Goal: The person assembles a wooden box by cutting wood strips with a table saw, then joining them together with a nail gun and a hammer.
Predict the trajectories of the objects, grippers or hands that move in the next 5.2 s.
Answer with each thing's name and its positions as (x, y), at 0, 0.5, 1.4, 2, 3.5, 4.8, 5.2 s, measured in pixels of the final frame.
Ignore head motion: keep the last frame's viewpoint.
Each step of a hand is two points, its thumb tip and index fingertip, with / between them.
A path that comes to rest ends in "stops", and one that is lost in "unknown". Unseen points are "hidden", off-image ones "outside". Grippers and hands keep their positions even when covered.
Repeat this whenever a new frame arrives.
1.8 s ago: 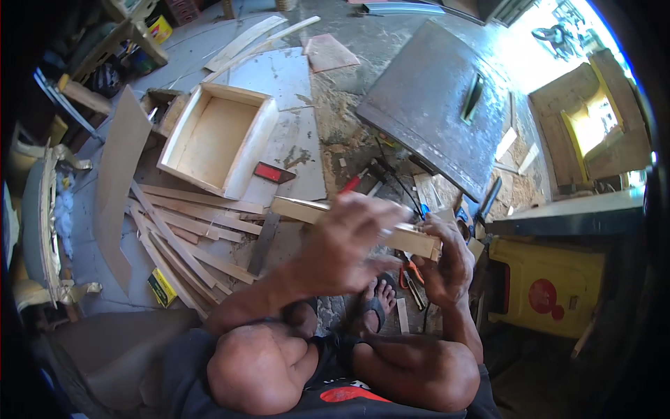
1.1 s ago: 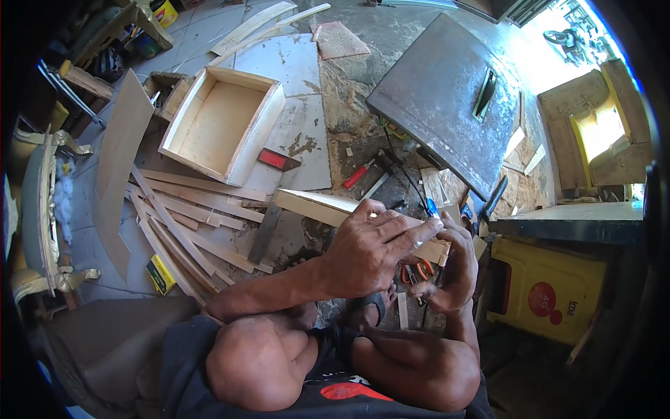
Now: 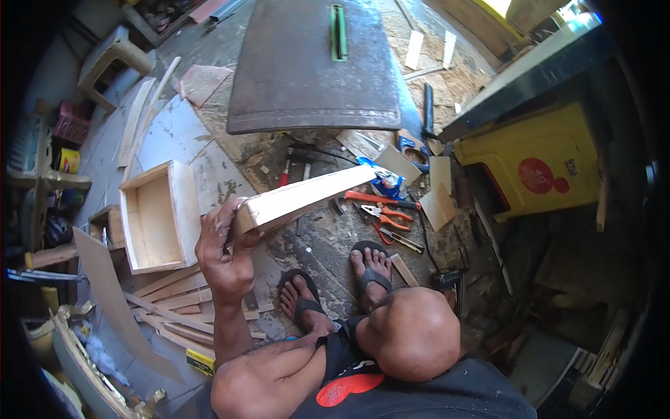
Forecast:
shallow wooden tray (box lid): (293, 201) (245, 211) (236, 243) (232, 250) (252, 261) (167, 290) (167, 290)
blue pneumatic nail gun: (448, 285) (440, 266) (402, 190) (401, 184) (443, 219) (306, 125) (331, 129)
long thin plywood sheet: (113, 299) (113, 299) (113, 299) (113, 299) (113, 299) (113, 299) (105, 310)
left hand: (249, 231)/(231, 204) (248, 206)/(236, 176) (272, 216)/(278, 182) (272, 214)/(279, 183) (299, 192)/(310, 177) (243, 219)/(234, 227) (109, 255)/(105, 253)
right hand: (384, 333)/(381, 323) (401, 337)/(391, 332) (394, 230)/(386, 199) (391, 225)/(381, 203) (439, 242)/(436, 235) (325, 141)/(329, 166) (356, 143)/(354, 168)

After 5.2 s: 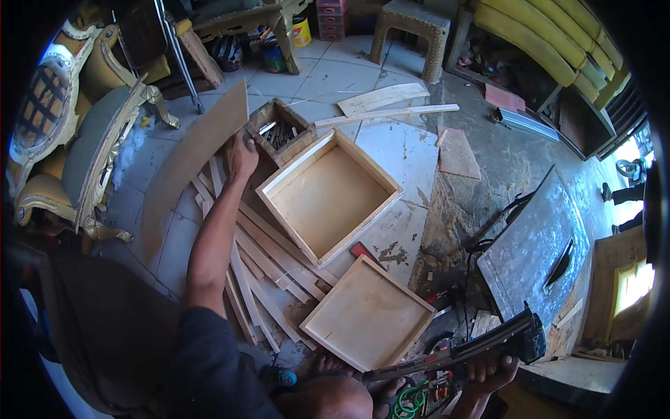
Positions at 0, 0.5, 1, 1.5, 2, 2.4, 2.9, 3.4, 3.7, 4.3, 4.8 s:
blue pneumatic nail gun: (513, 337) (509, 339) (512, 361) (513, 377) (513, 380) (516, 366) (511, 372) (514, 383) (522, 374) (522, 385) (523, 385)
deep wooden box: (329, 196) (366, 212) (400, 219) stops
small weathered wooden nail box: (278, 132) (280, 161) (297, 204) stops
long thin plywood sheet: (191, 157) (194, 178) stops
strip of nail gun nails: hidden hidden hidden hidden hidden hidden hidden hidden (375, 233) (498, 388) hidden
left hand: (256, 142)/(254, 134) (296, 184)/(300, 174) (442, 288)/(444, 271) (484, 284)/(489, 263) (457, 269)/(458, 257) (286, 194)/(278, 188) (283, 181)/(284, 179) (271, 174)/(268, 171) (318, 229)/(323, 223) (473, 387)/(470, 378) (482, 407)/(486, 393)
right hand: (512, 358)/(496, 368) (509, 353)/(493, 365) (510, 376)/(496, 387) (510, 391)/(495, 401) (507, 396)/(490, 406) (496, 386)/(483, 393) (489, 387)/(479, 392) (495, 396)/(483, 403) (506, 390)/(489, 400) (502, 398)/(493, 400) (505, 397)/(503, 392)

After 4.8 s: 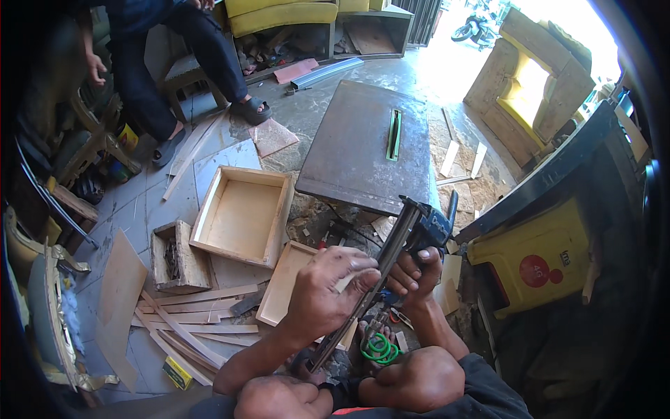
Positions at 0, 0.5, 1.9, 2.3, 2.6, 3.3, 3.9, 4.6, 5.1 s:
shallow wooden tray (box lid): (293, 288) (293, 288) (323, 296) (335, 281) (290, 275) (314, 265) (299, 251) (277, 262) (285, 268)
blue pneumatic nail gun: (425, 228) (423, 231) (424, 272) (430, 269) (430, 276) (423, 281) (400, 258) (419, 258) (414, 274)
left hand: (369, 271)/(364, 259) (273, 255)/(317, 236) (296, 244)/(295, 249) (334, 253)/(329, 236) (338, 274)/(347, 250) (305, 279)/(307, 255) (309, 257)/(313, 234) (337, 259)/(340, 233) (361, 281)/(344, 253)
right hand: (424, 252)/(408, 249) (441, 242)/(434, 265) (418, 292)/(420, 299) (425, 287)/(425, 292) (426, 293)/(425, 299) (403, 312)/(394, 294) (389, 288)/(386, 266) (402, 289)/(399, 288) (405, 298)/(403, 289)

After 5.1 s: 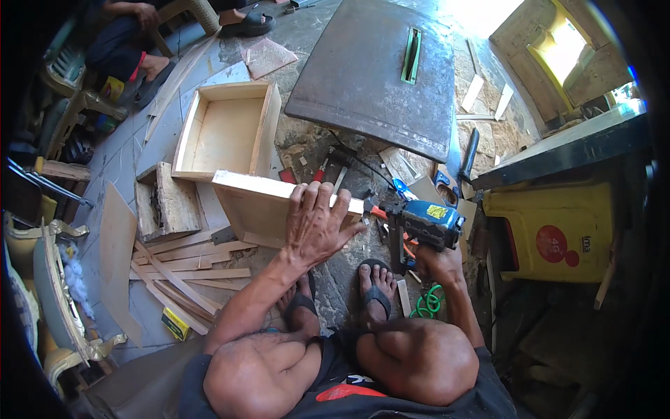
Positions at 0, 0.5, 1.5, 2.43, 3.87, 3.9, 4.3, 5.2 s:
shallow wooden tray (box lid): (274, 207) (274, 212) (272, 217) (271, 221) (310, 198) (310, 198) (312, 197) (298, 199)
blue pneumatic nail gun: (427, 222) (423, 221) (406, 201) (401, 210) (419, 251) (420, 250) (418, 249) (415, 233)
left hand: (364, 226)/(346, 191) (363, 227)/(343, 198) (364, 234)/(347, 208) (365, 240)/(347, 215) (286, 207)/(279, 193) (294, 216)/(288, 203) (332, 253)/(334, 242) (346, 228)/(362, 195)
right hand: (413, 249)/(412, 238) (422, 249)/(414, 226) (422, 228)/(419, 218) (420, 240)/(418, 229) (416, 270)/(416, 276) (415, 269)/(416, 277) (413, 269)/(414, 278) (412, 258)/(410, 249)

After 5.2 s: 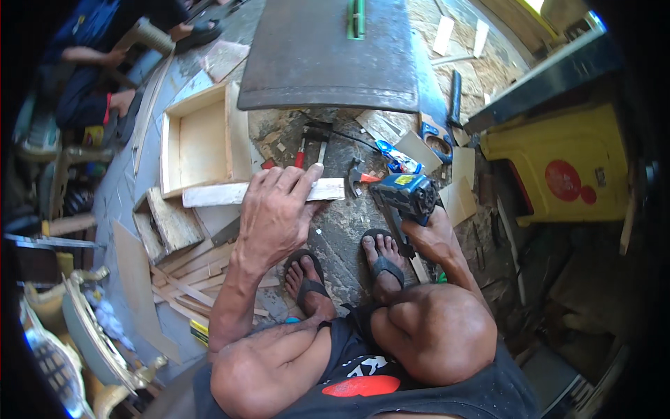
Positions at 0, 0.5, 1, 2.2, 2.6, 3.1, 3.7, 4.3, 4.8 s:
shallow wooden tray (box lid): (262, 193) (267, 204) (255, 204) (251, 199) (271, 211) (285, 195) (277, 202) (294, 211) (296, 213)
blue pneumatic nail gun: (403, 196) (402, 194) (408, 191) (381, 195) (427, 190) (432, 201) (364, 205) (353, 184) (354, 185)
left hand: (319, 209)/(325, 171) (316, 210)/(323, 177) (322, 212)/(328, 183) (322, 205)/(331, 183) (280, 241)/(274, 199) (214, 216)/(226, 218) (246, 234)/(226, 215) (259, 224)/(248, 221) (259, 227)/(253, 225)
right hand: (405, 223)/(402, 213) (399, 224)/(392, 214) (398, 225)/(391, 205) (411, 214)/(408, 200) (428, 216)/(418, 196) (431, 220)/(425, 208) (378, 230)/(365, 209) (349, 212)/(346, 193) (347, 214)/(342, 190)

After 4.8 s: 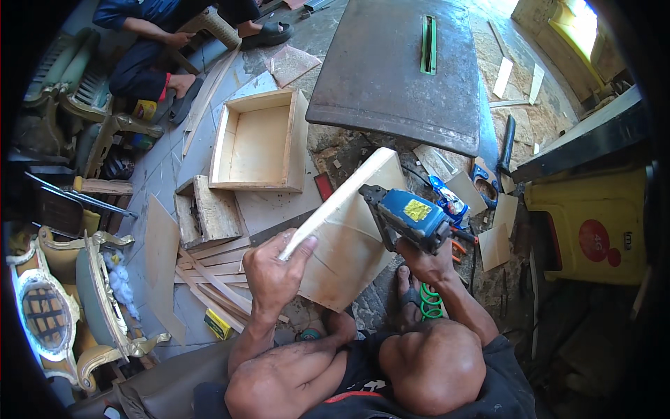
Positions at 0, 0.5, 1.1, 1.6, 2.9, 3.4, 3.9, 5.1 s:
shallow wooden tray (box lid): (343, 230) (348, 225) (356, 216) (287, 208) (244, 147) (251, 146) (248, 137) (230, 195)
blue pneumatic nail gun: (412, 218) (394, 238) (385, 246) (461, 247) (452, 300) (452, 300) (452, 300) hidden
deep wooden box: (258, 141) (258, 141) (258, 141) (258, 141) (258, 141) (258, 141) (258, 141) (242, 193)
small weathered wooden nail box: (206, 212) (206, 212) (206, 212) (206, 212) (171, 208) (167, 204) stops
left hand: (312, 238)/(304, 235) (308, 230)/(302, 225) (317, 236)/(310, 230) (225, 201)/(221, 206) (170, 177)/(166, 179) (204, 142)/(206, 154) (186, 147)/(195, 149) (201, 233)/(204, 231)
right hand: (396, 242)/(395, 218) (383, 263)/(384, 246) (373, 270)/(373, 254) (453, 266)/(455, 251) (453, 319)/(456, 312) (424, 250)/(420, 232) (284, 189)/(288, 151) (276, 225)/(274, 189)

